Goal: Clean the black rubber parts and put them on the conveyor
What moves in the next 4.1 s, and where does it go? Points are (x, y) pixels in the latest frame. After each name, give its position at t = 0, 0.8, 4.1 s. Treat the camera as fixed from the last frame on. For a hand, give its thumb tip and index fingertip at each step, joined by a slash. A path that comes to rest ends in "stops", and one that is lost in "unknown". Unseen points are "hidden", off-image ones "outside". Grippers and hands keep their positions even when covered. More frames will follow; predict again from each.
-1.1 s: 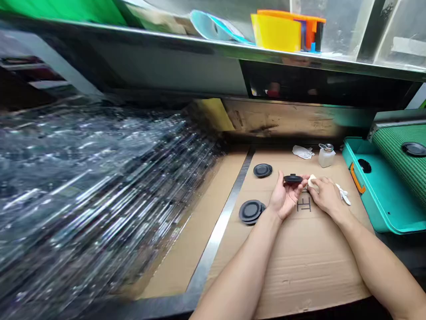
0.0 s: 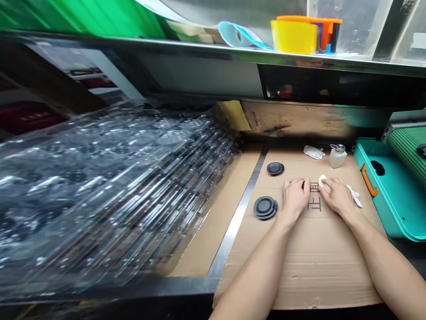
cream half-round sponge: (323, 181) (323, 181) (331, 183)
left hand: (308, 180)/(309, 186) (312, 203)/(310, 184) (303, 290)/(302, 274)
right hand: (320, 187)/(321, 182) (321, 187)/(321, 183) outside

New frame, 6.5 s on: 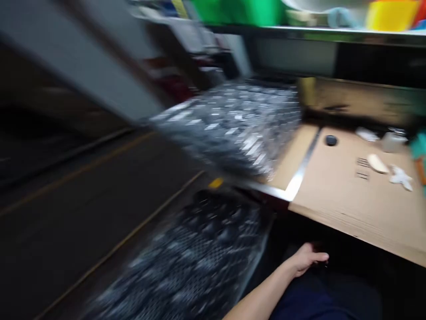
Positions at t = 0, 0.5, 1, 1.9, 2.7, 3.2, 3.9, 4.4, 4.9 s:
stack of black rubber parts: (319, 252) (245, 236) (150, 229) (180, 245) hidden hidden hidden hidden hidden
black oval rubber part: hidden hidden hidden hidden hidden outside outside (352, 153) (351, 151)
cream half-round sponge: (377, 164) (377, 164) (377, 164) (377, 164) (377, 164) (367, 158) (369, 154) (370, 151) (348, 159)
left hand: (327, 259)/(328, 250) (250, 245)/(252, 224) (165, 229)/(147, 224) (195, 245)/(186, 232) (240, 235)/(242, 225) (378, 196)/(401, 195) outside (343, 146)/(352, 149) (347, 149)/(356, 150)

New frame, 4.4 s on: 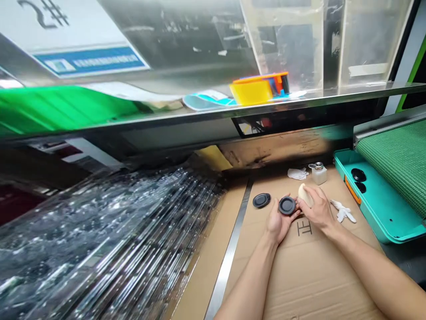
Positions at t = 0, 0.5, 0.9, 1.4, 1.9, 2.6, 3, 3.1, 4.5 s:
cream half-round sponge: (304, 194) (287, 211) (282, 213) (292, 199) (293, 197) (296, 210) (294, 220) (302, 213) (305, 194)
left hand: (278, 198)/(289, 195) (284, 199)/(293, 196) (282, 199)/(290, 195) (285, 199)/(293, 196) (284, 200)/(292, 198) (285, 198)/(293, 193) (289, 200)/(297, 198) (290, 200)/(297, 199) (285, 201)/(294, 200)
right hand: (301, 199)/(303, 187) (295, 205)/(290, 199) (284, 219)/(283, 209) (291, 208)/(291, 198) (292, 210)/(292, 200) (294, 210)/(296, 204) (294, 214)/(295, 213) (300, 211)/(301, 208) (306, 194)/(308, 189)

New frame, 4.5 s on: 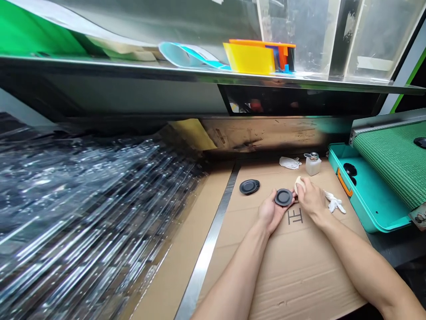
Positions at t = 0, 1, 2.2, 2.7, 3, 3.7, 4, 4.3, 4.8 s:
black oval rubber part: (284, 197) (287, 196) (281, 200) (285, 194) (285, 198) (291, 207) stops
cream half-round sponge: (300, 184) (301, 191) (300, 190) (297, 193) stops
small twisted white cloth: (335, 204) (335, 204) (335, 204) (330, 207) (304, 202) (301, 217) (300, 216) (302, 215) (305, 217)
left hand: (276, 190)/(287, 189) (300, 202)/(280, 179) (275, 191)/(289, 190) (275, 184)/(288, 187) (275, 188)/(293, 194) (287, 190)/(299, 207) (286, 190)/(298, 204) (284, 190)/(296, 203) (290, 190)/(299, 209)
right hand: (299, 185)/(301, 180) (299, 192)/(301, 188) (300, 188)/(301, 185) (321, 192)/(324, 193) (300, 187)/(297, 188) (296, 199)/(296, 204) (293, 197)/(291, 201) (295, 199)/(293, 203) (298, 200)/(299, 209)

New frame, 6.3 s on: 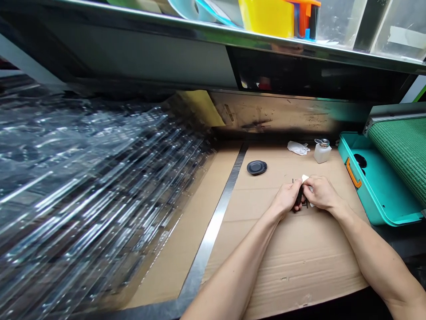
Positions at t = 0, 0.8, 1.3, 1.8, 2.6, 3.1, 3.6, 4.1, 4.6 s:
black oval rubber part: (299, 196) (300, 196) (290, 186) (295, 190) (300, 194) (295, 189) (295, 189) (297, 189) (253, 207)
small twisted white cloth: (311, 203) (310, 204) (308, 192) hidden hidden (306, 183) (312, 180) (331, 174) (329, 173)
left hand: (303, 178)/(304, 195) (302, 179)/(305, 196) (288, 179)/(303, 187) (293, 179)/(304, 189) (298, 180)/(307, 193) (292, 180)/(306, 190) (292, 177)/(306, 188) (293, 179)/(306, 183) (265, 192)/(256, 200)
right hand: (306, 186)/(305, 193) (306, 187)/(305, 194) (305, 178)/(305, 183) (302, 186)/(301, 192) (305, 187)/(304, 191) (307, 176)/(304, 178) (313, 180)/(310, 184) (329, 171)/(327, 172) (327, 173)/(324, 174)

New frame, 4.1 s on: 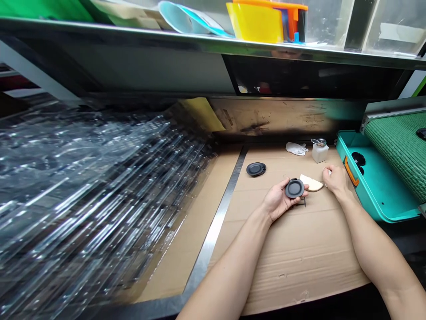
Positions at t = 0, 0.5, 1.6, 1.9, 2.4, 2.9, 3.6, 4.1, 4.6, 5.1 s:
black oval rubber part: (294, 188) (252, 207) (249, 206) stops
black oval rubber part: (422, 133) (422, 133) (412, 139) (304, 172) (289, 178) (287, 180) (286, 181) (288, 179) (289, 180) (292, 181)
cream half-round sponge: (311, 183) (311, 183) (311, 183) (311, 183) (311, 183) (294, 179) (294, 173) (295, 174) stops
small twisted white cloth: (329, 172) (327, 172) hidden hidden hidden (325, 182) stops
left hand: (290, 179)/(303, 183) (263, 192)/(255, 200) (425, 141)/(416, 135) (309, 169)/(309, 166) (281, 174)/(292, 170) (283, 170)/(294, 168) (284, 175)/(294, 172) (285, 173)/(294, 170) stops
right hand: (327, 170)/(325, 171) (325, 172)/(323, 173) (321, 173)/(319, 174) (325, 173)/(322, 175) (316, 173)/(318, 170) (290, 187)/(291, 175) (290, 184)/(290, 178) (293, 182)/(291, 176) (296, 184)/(298, 170) (297, 178)/(298, 171)

